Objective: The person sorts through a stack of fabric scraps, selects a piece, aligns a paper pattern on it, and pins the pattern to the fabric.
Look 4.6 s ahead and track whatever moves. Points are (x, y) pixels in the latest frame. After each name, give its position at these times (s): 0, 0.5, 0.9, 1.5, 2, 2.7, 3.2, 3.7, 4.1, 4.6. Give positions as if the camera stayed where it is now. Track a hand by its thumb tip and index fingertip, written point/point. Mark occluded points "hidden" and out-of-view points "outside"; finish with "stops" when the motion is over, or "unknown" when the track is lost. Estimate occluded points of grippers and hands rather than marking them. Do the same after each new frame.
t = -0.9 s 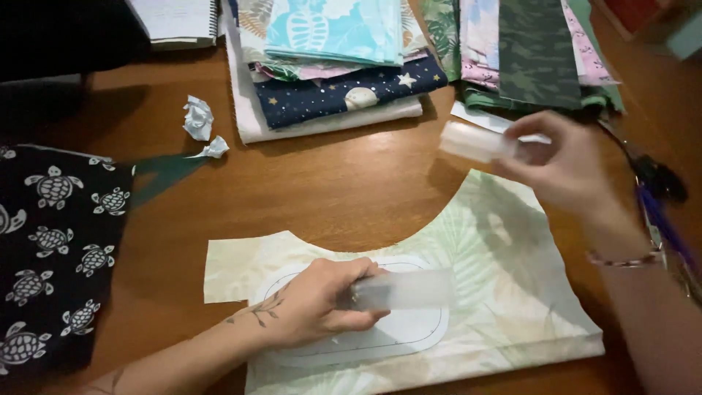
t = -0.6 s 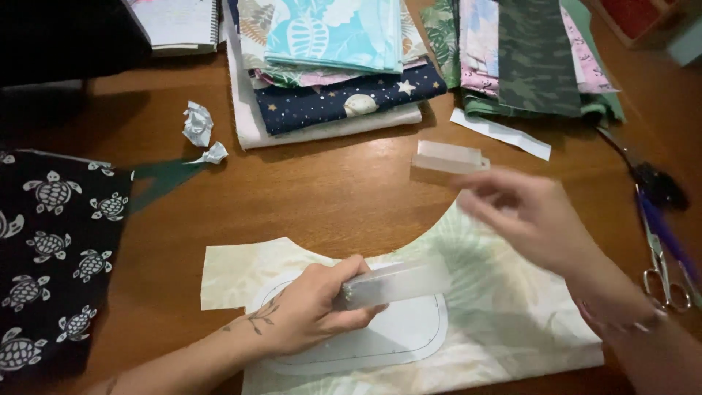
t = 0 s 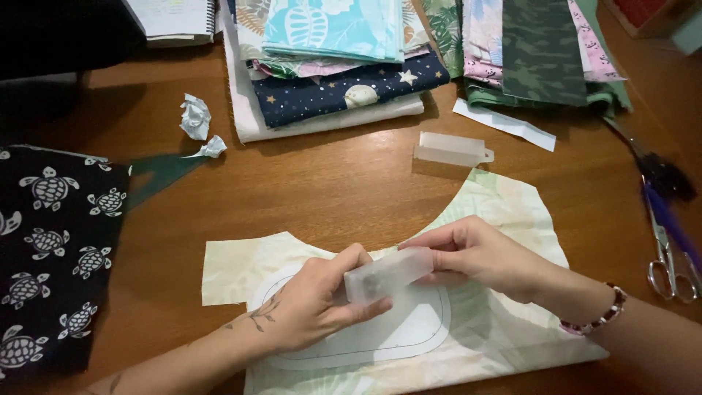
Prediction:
translucent plastic case of pins: (388, 275) (375, 200) (332, 181) (322, 189) stops
left hand: (387, 304)/(362, 288) (383, 321)/(382, 318) (377, 337)/(414, 318) (384, 340)/(421, 310) (387, 343)/(427, 311) (429, 297)/(437, 287) (422, 300)/(435, 263) (420, 299)/(433, 258) (423, 292)/(434, 257) (417, 302)/(420, 281)
right hand: (415, 256)/(392, 257) (409, 184)/(393, 168) (363, 154)/(346, 147) (375, 155)/(366, 153) (426, 209)/(418, 203) (401, 182)/(390, 185) (465, 272)/(462, 278) (459, 279)/(461, 285) (462, 278)/(462, 286) (454, 279)/(459, 285)

